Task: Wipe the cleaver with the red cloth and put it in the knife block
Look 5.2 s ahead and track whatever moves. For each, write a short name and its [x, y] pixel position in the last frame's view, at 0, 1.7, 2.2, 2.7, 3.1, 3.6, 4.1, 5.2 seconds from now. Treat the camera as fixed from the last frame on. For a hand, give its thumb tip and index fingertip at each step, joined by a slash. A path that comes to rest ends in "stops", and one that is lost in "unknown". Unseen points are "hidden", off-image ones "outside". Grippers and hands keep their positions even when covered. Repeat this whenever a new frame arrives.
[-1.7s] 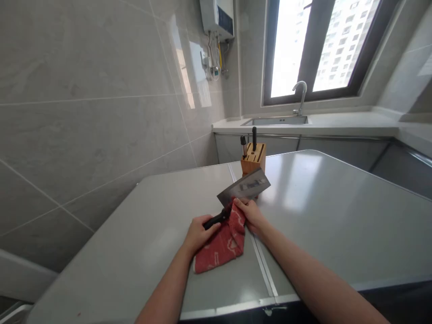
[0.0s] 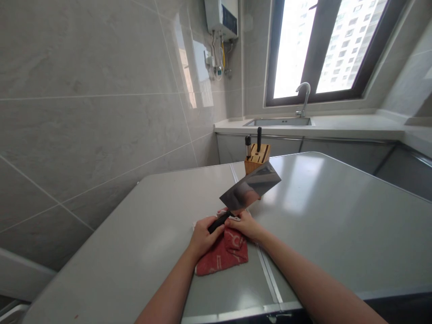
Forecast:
steel cleaver with black handle: [246, 191] [257, 189] [262, 193] [260, 191] [258, 191] [257, 190] [252, 189] [245, 186]
right hand: [226, 223]/[221, 213] [220, 234]/[221, 220] [221, 229]/[222, 218] [222, 222]/[222, 218] [225, 216]/[223, 216] [225, 216]/[223, 217] [221, 231]/[223, 221] [223, 220]/[222, 220]

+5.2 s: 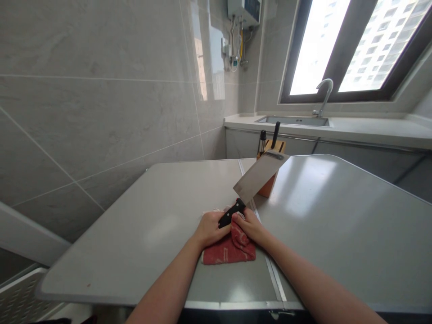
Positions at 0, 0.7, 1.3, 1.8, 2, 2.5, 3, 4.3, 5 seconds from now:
steel cleaver with black handle: [255, 182] [255, 180] [249, 178] [255, 177] [257, 176] [244, 170] [249, 174] [261, 184] [261, 185]
left hand: [233, 223]/[227, 227] [233, 223]/[225, 226] [234, 227]/[228, 226] [231, 221]/[226, 224] [231, 220]/[227, 220] [228, 214]/[223, 214] [226, 215]/[220, 218] [227, 219]/[225, 219] [226, 219]/[225, 220]
right hand: [231, 213]/[229, 214] [240, 208]/[235, 217] [235, 213]/[231, 219] [233, 212]/[233, 216] [232, 212]/[234, 213] [241, 198]/[239, 203] [237, 208]/[233, 202] [230, 217]/[229, 203] [230, 222]/[229, 209]

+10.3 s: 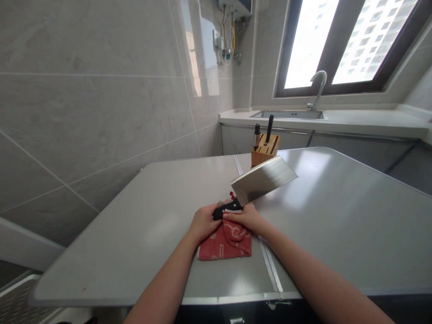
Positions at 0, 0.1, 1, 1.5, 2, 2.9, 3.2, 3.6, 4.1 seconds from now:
steel cleaver with black handle: [259, 183] [259, 183] [258, 184] [258, 184] [259, 185] [261, 185] [252, 178] [230, 169] [220, 169]
red patterned cloth: [225, 241] [226, 241] [226, 241] [225, 241] [226, 241] [225, 241] [226, 239] [226, 240] [234, 232]
left hand: [224, 217]/[222, 217] [224, 217]/[222, 217] [223, 217]/[221, 218] [223, 216]/[221, 218] [222, 216]/[221, 217] [221, 213]/[217, 216] [222, 212]/[215, 214] [219, 210]/[212, 211] [221, 214]/[215, 209]
right hand: [225, 216]/[225, 205] [225, 216]/[225, 205] [224, 216]/[226, 204] [224, 217]/[226, 204] [224, 217]/[226, 204] [224, 212]/[224, 204] [226, 208]/[229, 201] [224, 212]/[225, 205] [234, 200]/[233, 199]

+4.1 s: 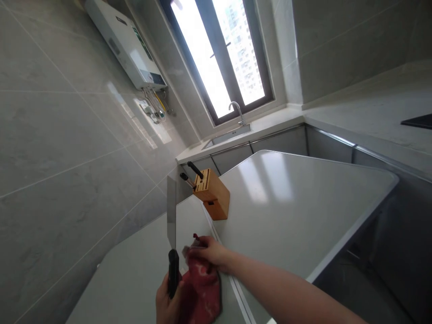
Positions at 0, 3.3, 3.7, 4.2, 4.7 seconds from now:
steel cleaver with black handle: [172, 225] hidden [200, 176] [204, 179] [203, 179]
red patterned cloth: [200, 293] [199, 311] [200, 308] [198, 308] [197, 310]
right hand: [189, 255]/[193, 250] [186, 259]/[187, 260] [186, 260]/[189, 262] [187, 261]/[189, 262] [186, 271]/[186, 263]

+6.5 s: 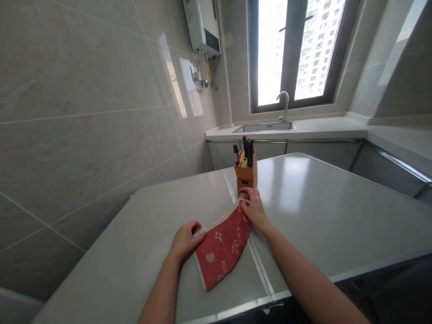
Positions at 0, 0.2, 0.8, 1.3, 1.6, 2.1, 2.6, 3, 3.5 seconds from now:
red patterned cloth: [222, 248] [219, 242] [209, 237] [209, 233] [206, 233] [218, 220] [226, 220] [224, 221] [220, 221]
left hand: [204, 232]/[201, 232] [200, 225]/[198, 227] [189, 220]/[189, 221] [181, 220]/[178, 219] [178, 217]/[170, 213] [203, 197]/[198, 194] [219, 204]/[216, 194] [207, 215]/[207, 211] [213, 219]/[209, 210]
right hand: [247, 202]/[241, 191] [244, 198]/[245, 192] [241, 214]/[230, 201] [245, 209]/[239, 213] [245, 206]/[240, 211] [235, 214]/[231, 217] [238, 208]/[230, 209] [238, 203]/[235, 201] [227, 218]/[229, 218]

